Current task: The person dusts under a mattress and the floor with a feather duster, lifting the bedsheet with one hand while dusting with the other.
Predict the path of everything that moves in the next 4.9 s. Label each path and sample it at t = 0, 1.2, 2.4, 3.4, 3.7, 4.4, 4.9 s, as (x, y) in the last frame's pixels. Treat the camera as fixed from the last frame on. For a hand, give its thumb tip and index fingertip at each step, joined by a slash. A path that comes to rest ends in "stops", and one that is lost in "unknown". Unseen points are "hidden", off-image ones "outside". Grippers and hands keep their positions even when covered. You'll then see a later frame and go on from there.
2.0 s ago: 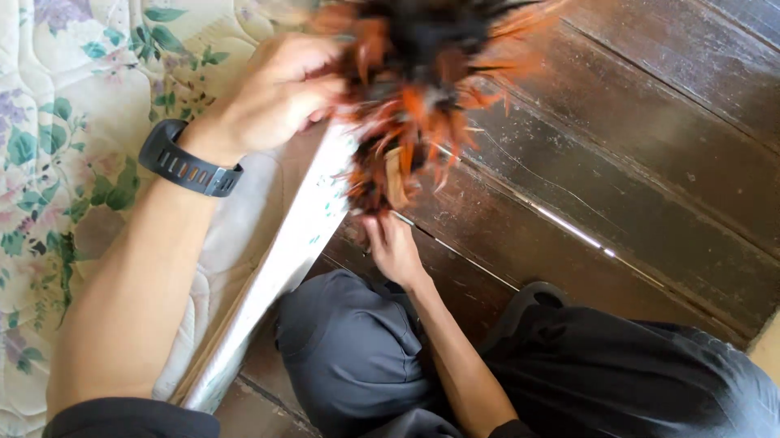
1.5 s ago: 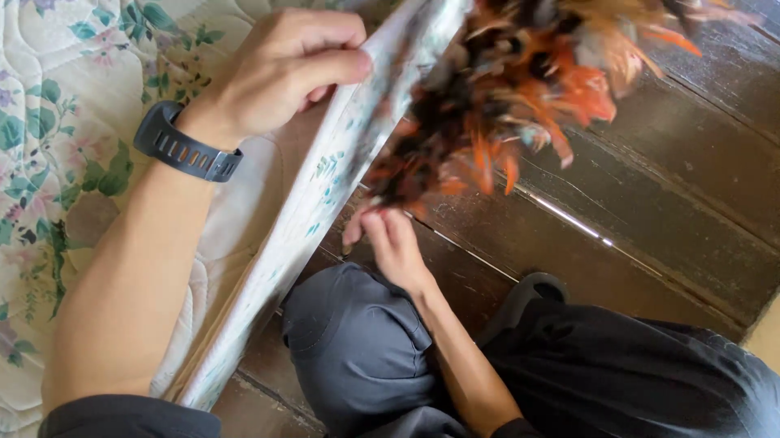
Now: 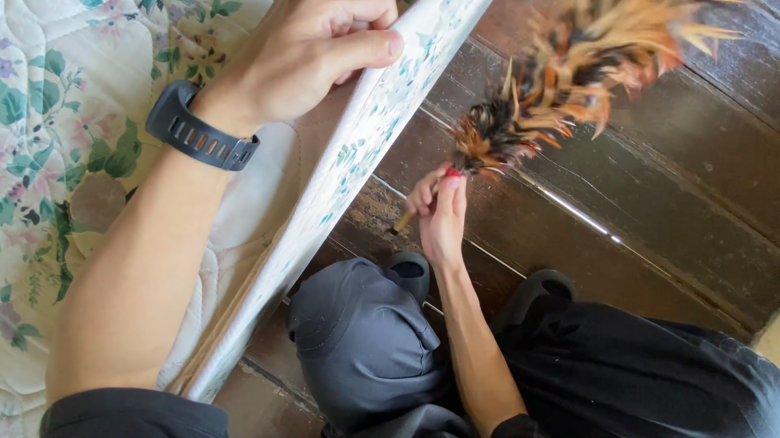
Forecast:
orange and black feather duster: (548, 91) (301, 193) (461, 96) (524, 81) (426, 97) (541, 103) (473, 78)
white floral bedsheet: (341, 164) (257, 298) (345, 169) (349, 168) (339, 177) (343, 165) (366, 149)
left hand: (397, 46)/(368, 70) (382, 60)/(364, 63) (386, 46)/(369, 65) (392, 55)/(367, 76) (372, 63)/(388, 62) (391, 53)/(361, 73) (386, 54)/(354, 69)
right hand: (453, 177)/(435, 180) (387, 236)/(378, 230) (417, 191)/(399, 203) (433, 182)/(414, 203) (380, 204)/(374, 213) (397, 201)/(385, 210) (428, 179)/(405, 193)

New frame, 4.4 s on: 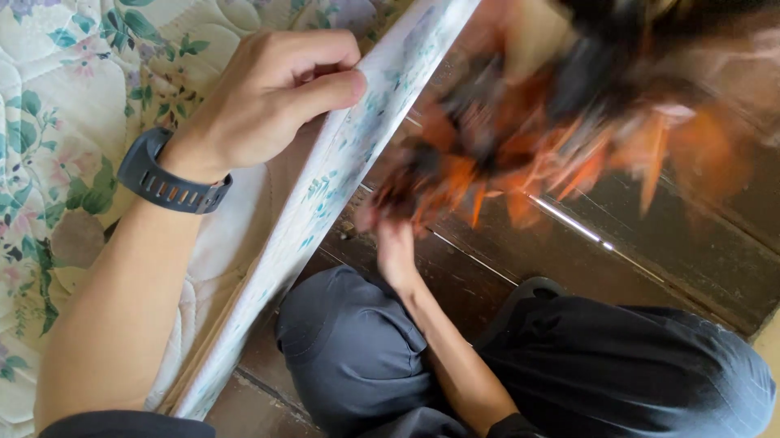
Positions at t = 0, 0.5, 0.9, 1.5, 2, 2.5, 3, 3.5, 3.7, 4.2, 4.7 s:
orange and black feather duster: (524, 116) (458, 89) (380, 101) (537, 89) (422, 77) (454, 75) (539, 62) (444, 78) (531, 59) (446, 67) (548, 33)
white floral bedsheet: (317, 192) (339, 176) (323, 200) (373, 175) (355, 141) (388, 91) (398, 104) (377, 112) (386, 92) (382, 89) (407, 79)
left hand: (360, 84)/(332, 101) (355, 84)/(325, 98) (351, 89)/(340, 95) (441, 31)/(410, 30) (360, 22)/(366, 12) outside/(401, 8) outside outside/(409, 4) outside/(406, 1) outside outside/(412, 9)
right hand: (384, 214)/(373, 222) (417, 190)/(394, 204) (386, 214)/(376, 219) (454, 185)/(444, 188) (408, 197)/(402, 199) (441, 167)/(432, 171) (486, 148)/(454, 150) (433, 183)/(426, 199) (489, 152)/(457, 169) (431, 172)/(425, 172) (476, 146)/(445, 158)

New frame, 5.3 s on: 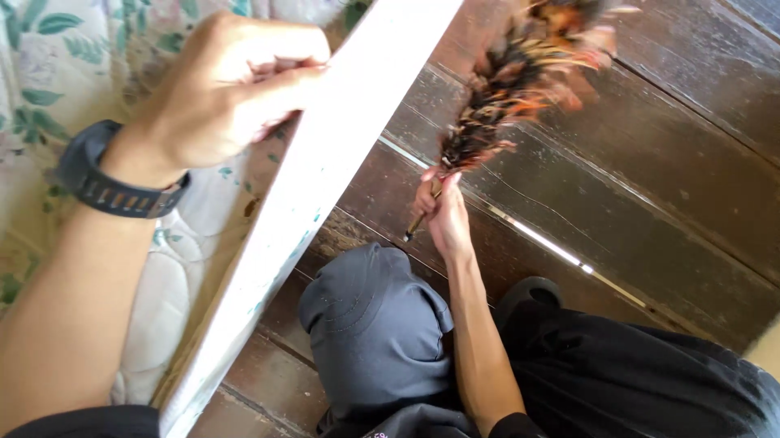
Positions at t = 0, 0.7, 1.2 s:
orange and black feather duster: (509, 88) (485, 86) (388, 114)
white floral bedsheet: (305, 189) (307, 193) (276, 224)
left hand: (320, 77)/(305, 104) (333, 76)/(303, 111) (307, 83)/(319, 87)
right hand: (454, 174)/(421, 182) (443, 174)/(411, 184) (366, 222)/(355, 233)

